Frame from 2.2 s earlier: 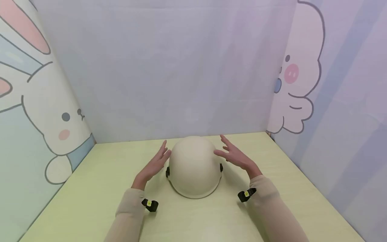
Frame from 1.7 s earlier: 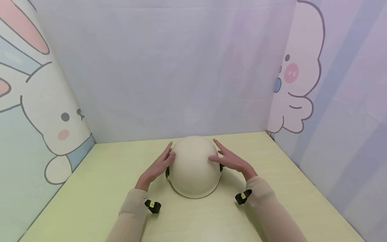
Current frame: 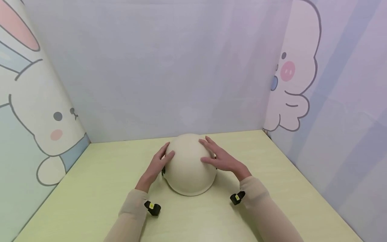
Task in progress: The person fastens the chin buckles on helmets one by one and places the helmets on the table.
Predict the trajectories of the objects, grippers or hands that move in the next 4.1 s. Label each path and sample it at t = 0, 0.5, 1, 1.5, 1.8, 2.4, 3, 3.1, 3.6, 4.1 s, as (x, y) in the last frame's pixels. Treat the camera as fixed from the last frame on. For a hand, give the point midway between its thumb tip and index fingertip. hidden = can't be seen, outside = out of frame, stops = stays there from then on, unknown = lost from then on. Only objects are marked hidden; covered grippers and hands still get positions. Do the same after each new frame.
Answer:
cream helmet with black chin straps: (190, 164) (191, 163) (192, 162) (193, 161) (193, 159) (195, 156) (195, 154) (195, 154) (196, 152) (196, 151)

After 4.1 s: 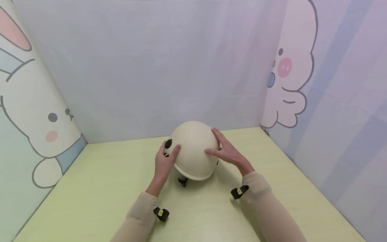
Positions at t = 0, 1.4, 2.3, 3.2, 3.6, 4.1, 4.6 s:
left hand: (171, 143) (176, 146) (177, 146) (175, 141) (174, 141) (178, 149) (179, 145)

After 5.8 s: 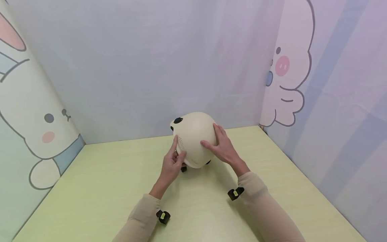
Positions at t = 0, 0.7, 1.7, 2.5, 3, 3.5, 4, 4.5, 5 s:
left hand: (181, 145) (184, 149) (187, 149) (187, 146) (188, 149) (190, 150) (192, 150) stops

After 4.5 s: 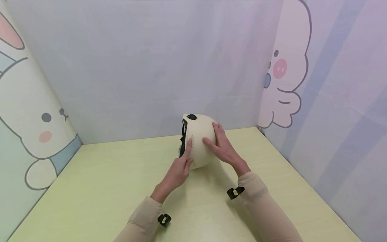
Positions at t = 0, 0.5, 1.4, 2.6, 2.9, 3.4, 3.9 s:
left hand: (192, 151) (193, 151) (194, 152) (182, 146) (177, 147) (175, 153) (179, 157)

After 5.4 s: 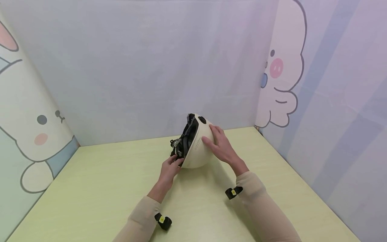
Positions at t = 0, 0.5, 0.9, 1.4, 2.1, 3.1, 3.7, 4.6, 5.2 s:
cream helmet with black chin straps: (197, 141) (196, 142) (195, 142) (193, 142) (191, 143) (188, 146) stops
left hand: (179, 158) (178, 159) (178, 158) (174, 155) (169, 153) (163, 152) (164, 153) (165, 155) (164, 150)
right hand: (207, 131) (208, 131) (209, 131) (210, 128) (210, 130) (208, 132) (209, 133) (211, 137) (210, 140)

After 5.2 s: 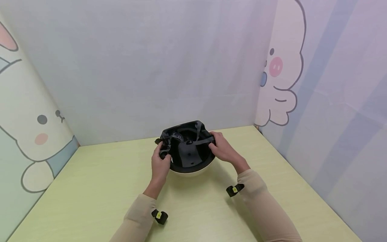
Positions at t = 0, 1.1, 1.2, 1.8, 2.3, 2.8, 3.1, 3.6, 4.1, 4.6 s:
right hand: (210, 138) (207, 142) (208, 141) (207, 144) (200, 148) (192, 150) (181, 146) (177, 145) (179, 150) (178, 145)

